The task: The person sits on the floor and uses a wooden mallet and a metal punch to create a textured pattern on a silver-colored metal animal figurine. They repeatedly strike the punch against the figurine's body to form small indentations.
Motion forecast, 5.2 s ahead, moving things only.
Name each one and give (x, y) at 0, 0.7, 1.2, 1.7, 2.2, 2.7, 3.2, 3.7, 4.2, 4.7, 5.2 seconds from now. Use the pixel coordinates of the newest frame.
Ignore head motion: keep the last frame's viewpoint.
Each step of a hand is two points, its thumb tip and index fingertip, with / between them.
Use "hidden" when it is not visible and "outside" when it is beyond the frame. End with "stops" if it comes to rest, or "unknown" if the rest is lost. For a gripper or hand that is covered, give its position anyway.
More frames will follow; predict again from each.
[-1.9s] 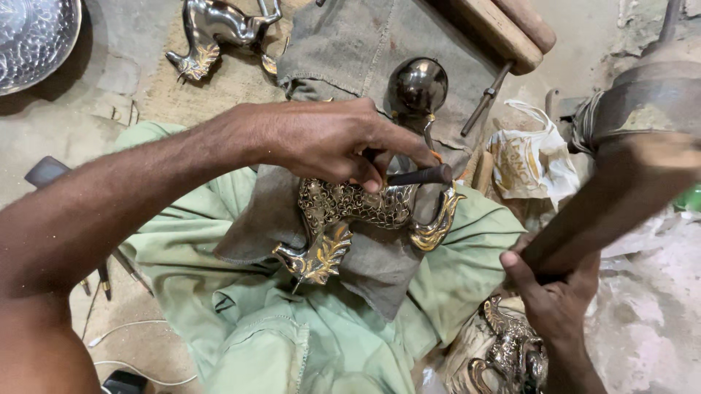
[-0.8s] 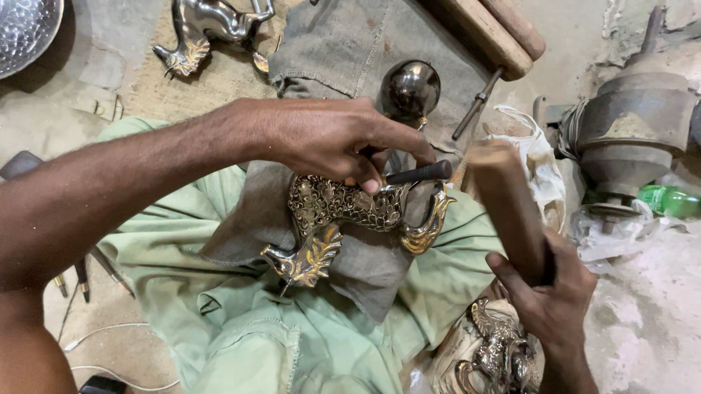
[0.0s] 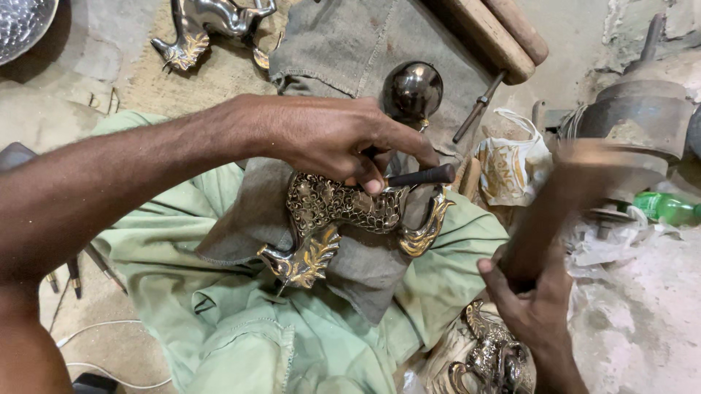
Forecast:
wooden stick mallet: (559, 213) (491, 221) (488, 223) (577, 277) (485, 254) (534, 266) (502, 251) (554, 258) (548, 268) (499, 253) (505, 256)
dark metal punch: (418, 177) (419, 179) (418, 179) (426, 200) (422, 200) (430, 202) (432, 197) (433, 196) (434, 198) (433, 199) (444, 184)
left hand: (383, 200)/(438, 166) (384, 200)/(441, 167) (383, 199)/(442, 170) (386, 204)/(448, 198) (385, 200)/(446, 198) (390, 204)/(452, 198) (390, 206)/(455, 193) (394, 208)/(456, 192) (391, 207)/(454, 196) (390, 205)/(455, 197) (400, 206)/(470, 188)
right hand: (487, 264)/(519, 239) (481, 267)/(519, 245) (470, 270)/(508, 242) (468, 278)/(508, 263) (467, 287)/(504, 267) (468, 283)/(503, 267) (469, 282)/(501, 268) (477, 283)/(505, 269) (459, 283)/(487, 270) (463, 284)/(491, 272) (455, 291)/(482, 281)

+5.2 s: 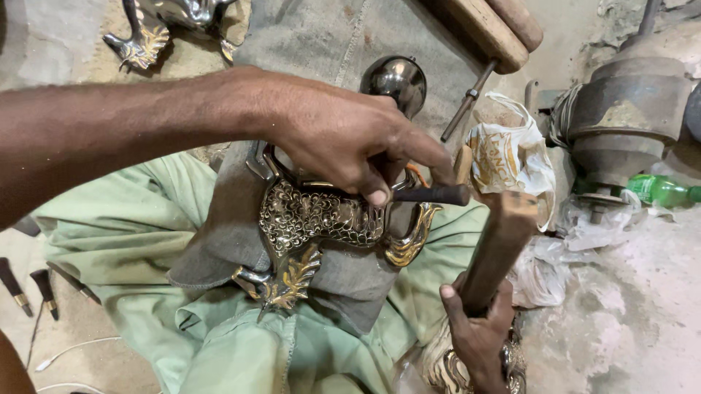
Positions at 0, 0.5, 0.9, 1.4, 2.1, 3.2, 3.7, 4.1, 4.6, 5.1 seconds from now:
wooden stick mallet: (496, 252) (495, 292) (460, 297) (544, 365) (463, 295) (521, 333) (481, 297) (495, 244) (453, 148) (448, 121)
dark metal punch: (427, 195) (418, 242) (408, 248) (415, 249) (419, 246) (420, 246) (420, 244) (438, 87) (375, 146) (369, 142)
left hand: (381, 220)/(455, 198) (375, 240)/(434, 247) (368, 239)/(410, 243) (370, 244)/(421, 245) (368, 244)/(430, 240) (374, 244)/(447, 252) (374, 242)/(445, 250) (396, 158)/(447, 85) (357, 185)/(388, 118) (347, 179)/(380, 123)
right hand: (446, 289)/(473, 277) (435, 306)/(473, 295) (428, 313)/(463, 304) (432, 316)/(462, 313) (426, 314)/(456, 306) (424, 312)/(453, 303) (427, 309)/(447, 303) (441, 285)/(472, 268) (451, 225)/(475, 180) (470, 194)/(485, 147)

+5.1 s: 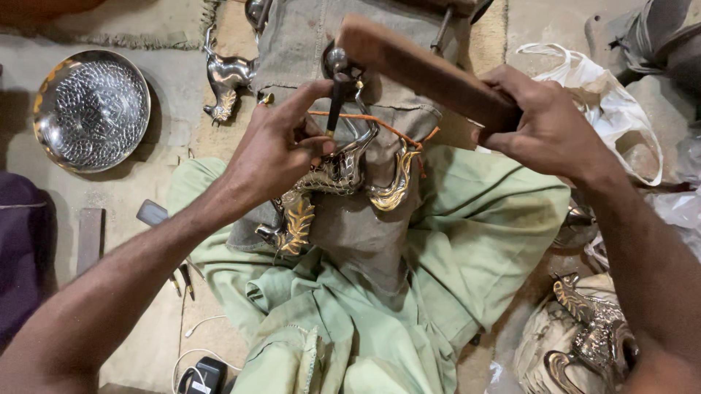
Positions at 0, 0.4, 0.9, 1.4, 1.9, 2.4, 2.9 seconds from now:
wooden stick mallet: (427, 74) (429, 87) (470, 50) (430, 103) (447, 82) (456, 56) (440, 89)
left hand: (328, 143)/(337, 89) (325, 141)/(335, 84) (328, 144)/(341, 91) (330, 145)/(347, 93) (332, 147)/(352, 95) (330, 140)/(332, 88) (336, 148)/(356, 96)
right hand: (475, 138)/(480, 87) (478, 136)/(484, 94) (479, 141)/(487, 104) (472, 148)/(484, 110) (466, 152)/(480, 113) (469, 130)/(482, 83) (476, 156)/(483, 111)

